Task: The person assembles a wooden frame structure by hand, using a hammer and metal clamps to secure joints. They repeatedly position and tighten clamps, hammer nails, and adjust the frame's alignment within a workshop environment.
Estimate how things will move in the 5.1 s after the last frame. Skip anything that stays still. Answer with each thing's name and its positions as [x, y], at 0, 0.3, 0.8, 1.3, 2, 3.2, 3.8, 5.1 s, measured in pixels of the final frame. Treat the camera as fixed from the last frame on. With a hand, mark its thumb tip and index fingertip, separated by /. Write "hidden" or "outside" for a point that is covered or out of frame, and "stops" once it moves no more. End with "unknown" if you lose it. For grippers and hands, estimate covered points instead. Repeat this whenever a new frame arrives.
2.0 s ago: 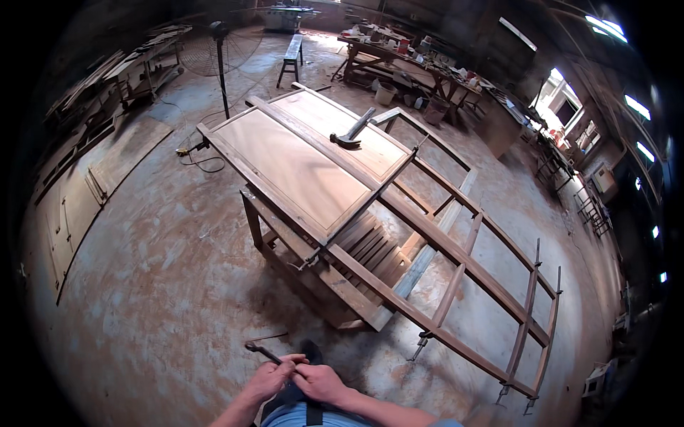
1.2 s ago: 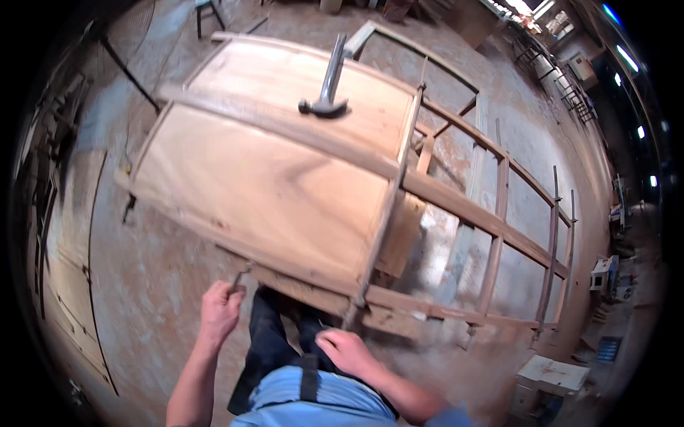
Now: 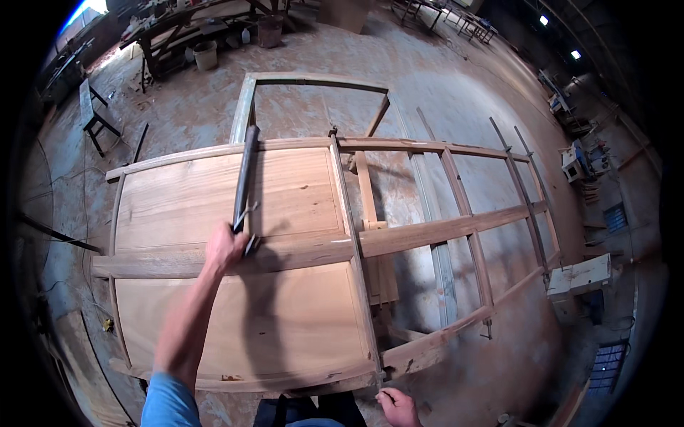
steel claw hammer: [244, 192] [322, 283] [388, 327] [388, 221] [389, 230] [473, 288] [490, 275] [462, 260]
metal ring wrench: [235, 230] [274, 324] [272, 267] [260, 256] [258, 257] [275, 282] [283, 301] [287, 303]
left hand: [244, 237]/[234, 239] [279, 339]/[277, 323] [292, 273]/[292, 269] [264, 252]/[265, 247] [259, 253]/[261, 249] [271, 282]/[273, 272] [286, 299]/[285, 287] [289, 303]/[288, 289]
right hand: [380, 394]/[380, 390] [377, 361]/[384, 329] [402, 344]/[403, 331] [389, 198]/[382, 209] [385, 210]/[381, 223] [464, 296]/[469, 293] [477, 278]/[477, 273] [450, 248]/[453, 248]

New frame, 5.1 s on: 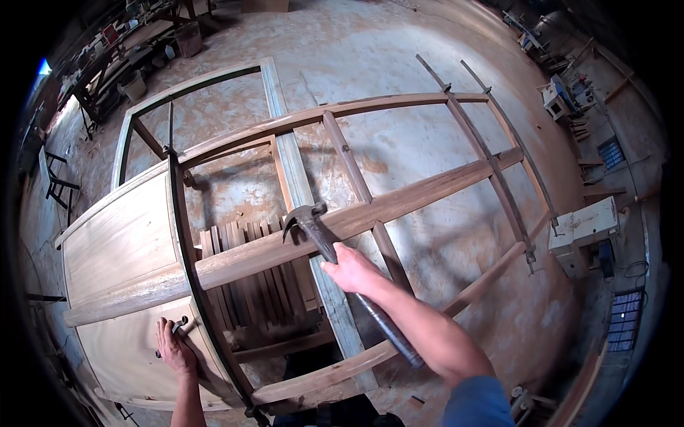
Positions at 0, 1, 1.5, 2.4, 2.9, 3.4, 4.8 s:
steel claw hammer: [347, 275] [375, 266] [359, 272] [363, 274] [360, 236] [352, 181] [382, 174]
metal ring wrench: [171, 335] [203, 276] [227, 253] [227, 253] [228, 254] [226, 256] [222, 259]
left hand: [174, 335]/[169, 322] [204, 276]/[206, 263] [231, 250]/[230, 243] [234, 251]/[232, 242] [234, 249]/[233, 245] [233, 255]/[231, 248] [228, 260]/[225, 252]
right hand: [331, 257]/[344, 253] [351, 248]/[367, 249] [336, 258]/[351, 258] [339, 249]/[353, 253] [332, 217]/[349, 220] [331, 154]/[335, 163] [374, 140]/[373, 152]

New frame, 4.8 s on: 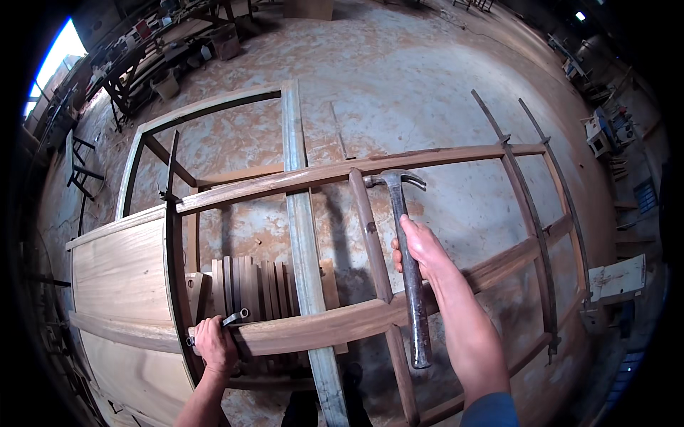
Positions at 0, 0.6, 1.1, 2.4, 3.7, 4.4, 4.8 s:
steel claw hammer: [409, 262] [432, 267] [450, 313] [444, 324] [327, 389] [330, 395] [432, 407]
metal ring wrench: [217, 327] [218, 328] [221, 326] [226, 332] [215, 325] [215, 310] [238, 312]
left hand: [223, 328]/[221, 321] [223, 331]/[220, 321] [225, 326]/[223, 317] [231, 332]/[229, 321] [220, 327]/[219, 316] [221, 308]/[218, 301] [244, 313]/[243, 304]
right hand: [407, 215]/[403, 231] [423, 235]/[422, 247] [406, 317]/[398, 299] [434, 353]/[446, 340] [316, 398]/[338, 380] [325, 410]/[345, 394] [431, 399]/[425, 399]

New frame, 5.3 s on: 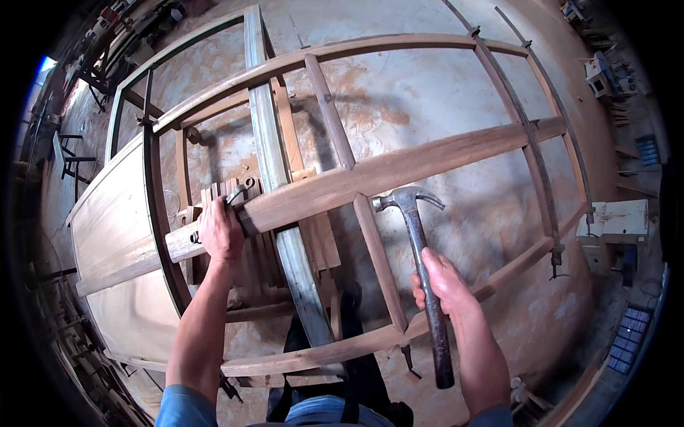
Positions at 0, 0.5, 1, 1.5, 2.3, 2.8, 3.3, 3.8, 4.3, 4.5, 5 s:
steel claw hammer: [425, 275] [453, 347] [440, 370] [385, 388] [355, 391] [382, 386] [345, 393] [371, 392] [372, 392] [354, 384] [253, 327]
metal ring wrench: [222, 209] [217, 205] [214, 203] [220, 200] [222, 201] [221, 201] [224, 202] [224, 203] [226, 208] [227, 206] [133, 311]
left hand: [227, 209]/[224, 199] [223, 201]/[218, 197] [222, 197]/[218, 195] [228, 195]/[222, 190] [230, 197]/[225, 190] [230, 198]/[225, 192] [231, 198]/[227, 192] [232, 197]/[227, 191] [237, 201]/[233, 199] [232, 203]/[230, 200] [137, 311]/[138, 303]
right hand: [425, 250]/[419, 266] [452, 326]/[445, 339] [424, 380]/[432, 370] [372, 394]/[390, 384] [348, 398]/[366, 389] [365, 391]/[384, 387] [342, 401]/[361, 397] [369, 393]/[389, 386] [368, 394]/[388, 392] [349, 387]/[370, 379] [255, 331]/[273, 331]

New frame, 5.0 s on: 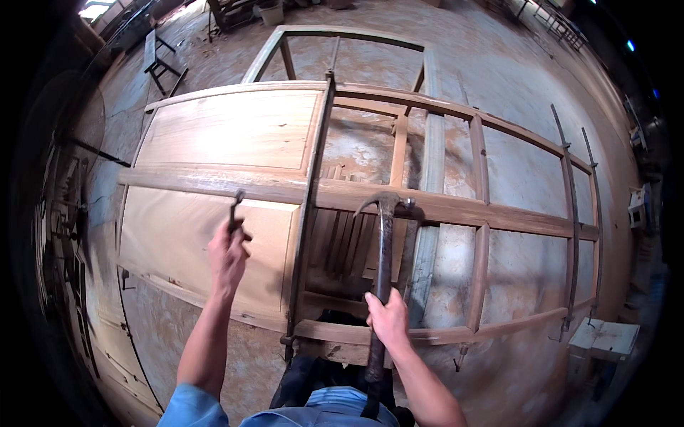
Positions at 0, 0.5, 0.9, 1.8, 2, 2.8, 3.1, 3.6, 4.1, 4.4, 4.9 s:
steel claw hammer: [383, 288] [350, 266] [394, 270] stops
metal ring wrench: [232, 224] [266, 299] [421, 355] [423, 367] [419, 375] [471, 388] [474, 370] [451, 359] [456, 357] [455, 354] [432, 353]
left hand: [240, 227]/[243, 220] [264, 289]/[275, 289] [430, 356]/[431, 349] [460, 294]/[461, 298] [458, 295]/[458, 298] [456, 296]/[454, 296] [458, 298]/[456, 298] [451, 304]/[452, 303] stops
right hand: [368, 296]/[378, 303] [340, 296]/[358, 281] [411, 364]/[416, 357] [419, 372]/[415, 369] [410, 377]/[414, 370] [480, 380]/[479, 379] [491, 362]/[492, 357] [475, 345]/[472, 345] [482, 343]/[477, 345] [477, 337]/[474, 340] [440, 332]/[442, 340]

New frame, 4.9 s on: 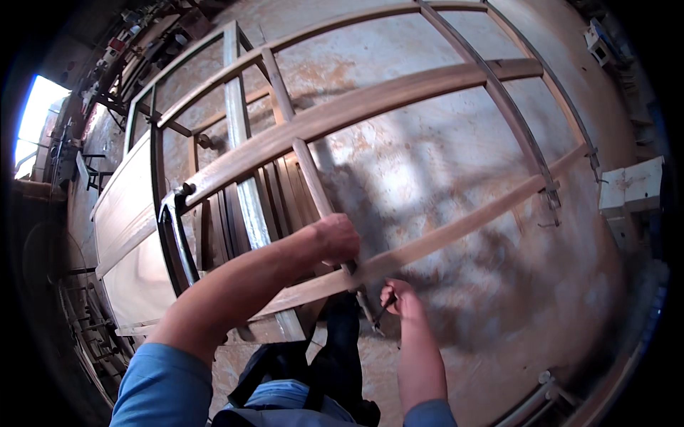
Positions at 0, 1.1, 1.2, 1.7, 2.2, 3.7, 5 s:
steel claw hammer: [182, 243] [182, 243] [182, 243] [183, 252] [241, 312] [479, 335] [512, 302]
metal ring wrench: [386, 305] [221, 325] [188, 318] [179, 323] [176, 311] [251, 295] [300, 309]
left hand: [334, 253]/[334, 253] [228, 337]/[234, 336] [199, 328]/[205, 328] [187, 332]/[192, 330] [184, 318]/[188, 318] [254, 305]/[257, 303] [302, 322]/[299, 312]
right hand: [386, 278]/[391, 286] [252, 304]/[260, 295] [222, 304]/[235, 290] [192, 270]/[204, 251] [269, 326]/[289, 305] [455, 320]/[451, 326] [516, 268]/[507, 283]

